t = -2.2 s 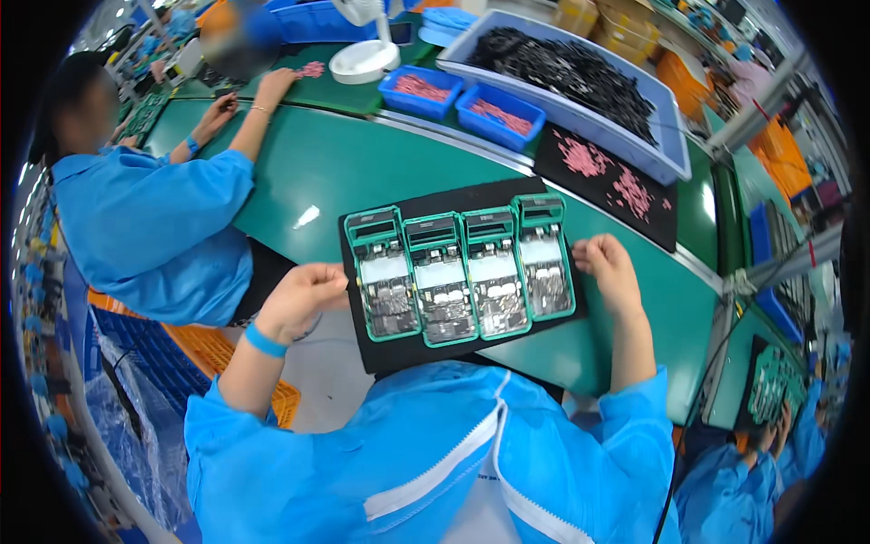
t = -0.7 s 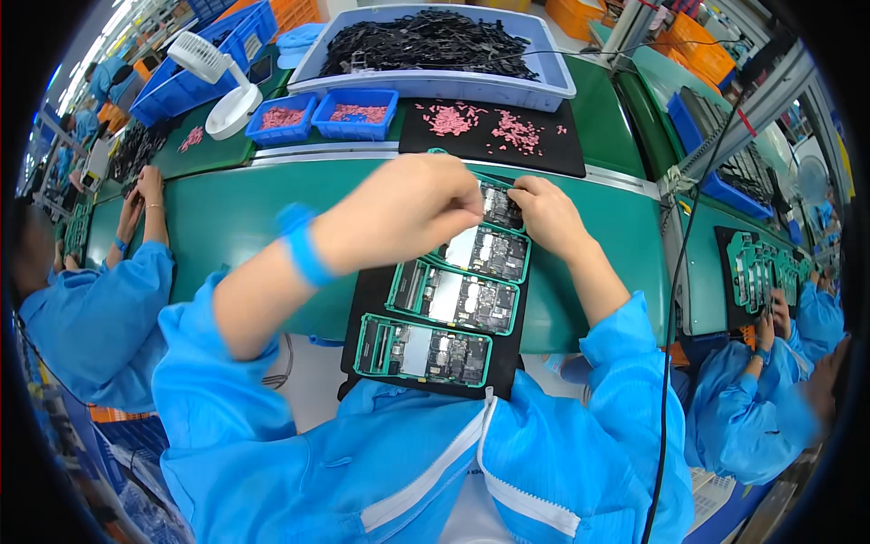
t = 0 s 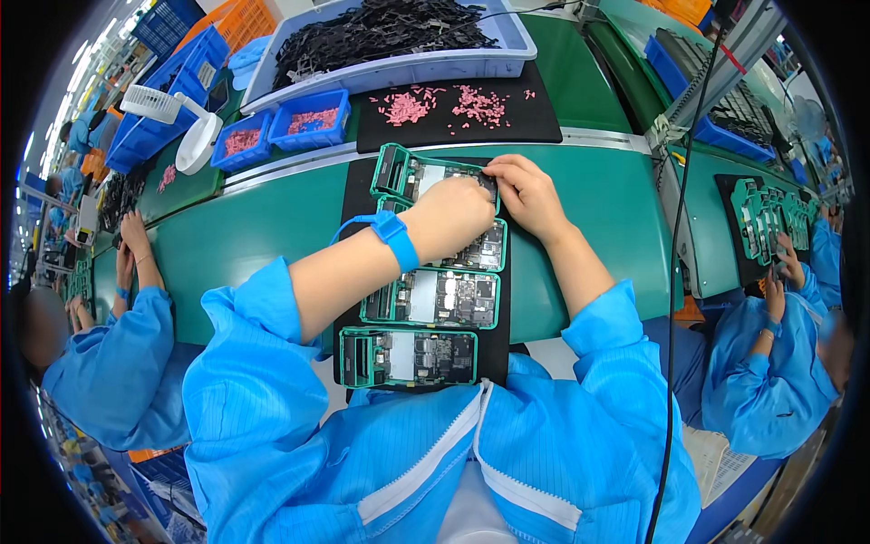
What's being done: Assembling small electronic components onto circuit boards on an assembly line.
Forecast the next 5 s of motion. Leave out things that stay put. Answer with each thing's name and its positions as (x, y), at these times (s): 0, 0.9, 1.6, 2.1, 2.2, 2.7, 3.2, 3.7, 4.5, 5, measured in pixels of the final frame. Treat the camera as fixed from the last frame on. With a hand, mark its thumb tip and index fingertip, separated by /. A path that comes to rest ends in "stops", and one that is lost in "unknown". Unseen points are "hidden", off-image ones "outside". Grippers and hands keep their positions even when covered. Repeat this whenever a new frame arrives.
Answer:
left hand: (473, 223)/(468, 221) (426, 120)/(424, 117) (446, 125)/(443, 124) (466, 219)/(462, 212) (467, 257)/(464, 250) (467, 276)/(467, 271) (465, 271)/(466, 269) (463, 297)/(460, 291) (384, 192)/(386, 179) (355, 115)/(357, 108)
right hand: (500, 179)/(491, 173) (467, 127)/(467, 124) (513, 225)/(519, 223) (517, 225)/(519, 221) (516, 224)/(519, 220) (515, 219)/(517, 219) (529, 239)/(532, 240) (518, 275)/(516, 278) (467, 343)/(471, 341) (478, 356)/(464, 340)

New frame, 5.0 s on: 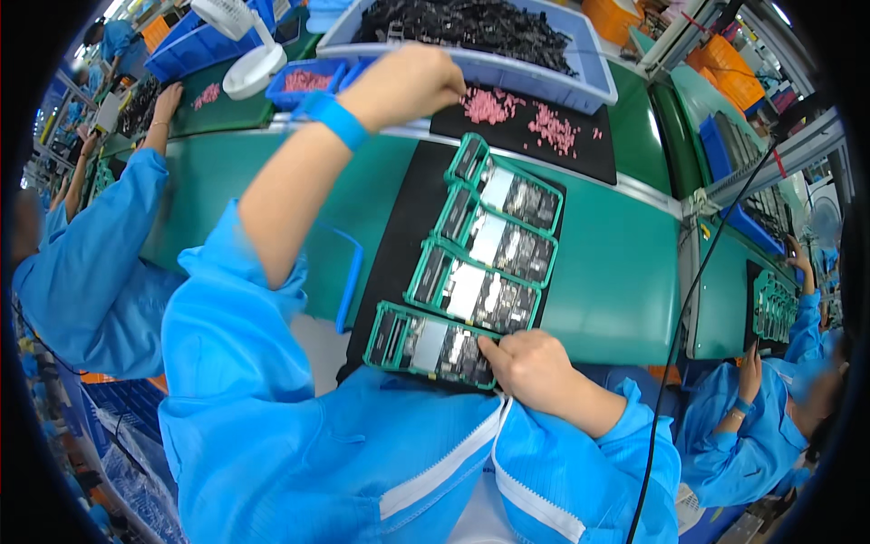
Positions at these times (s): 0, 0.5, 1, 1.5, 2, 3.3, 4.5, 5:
left hand: (449, 96)/(452, 90) (468, 122)/(465, 118) (463, 120)/(461, 117) (495, 125)/(489, 123) (518, 205)/(516, 203) (481, 149)/(494, 140) (395, 147)/(395, 139) (387, 144)/(388, 137)
right hand: (497, 361)/(487, 343) (521, 161)/(521, 160) (482, 126)/(484, 123) (558, 181)/(561, 184) (558, 245)/(561, 242) (530, 266)/(533, 262) (560, 199)/(573, 196) (565, 213)/(574, 203)

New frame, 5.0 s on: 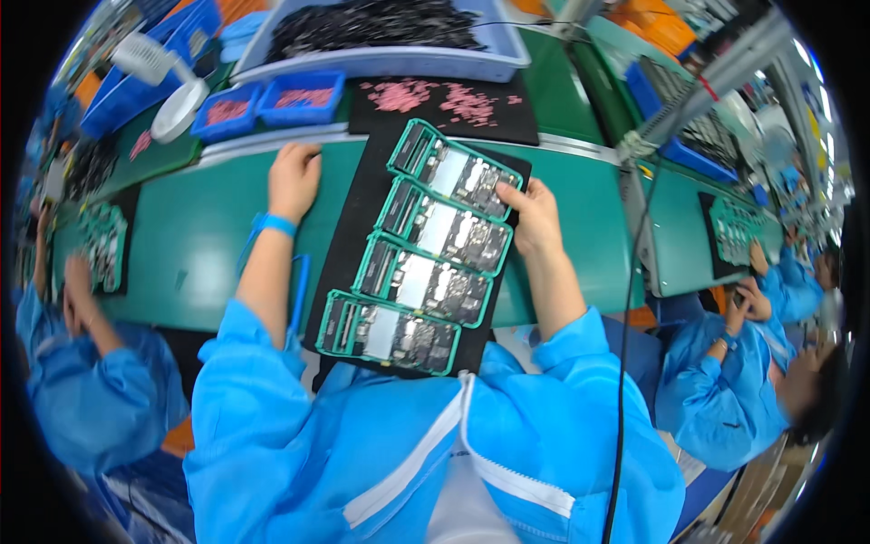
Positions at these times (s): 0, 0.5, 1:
black tray with four green circuit board housings: (424, 252) (554, 263) (575, 265)
left hand: (318, 156)/(318, 150) (250, 176)/(252, 171) (305, 138)/(304, 137)
right hand: (502, 188)/(511, 176) (642, 299)/(651, 298) (643, 299)/(658, 310)

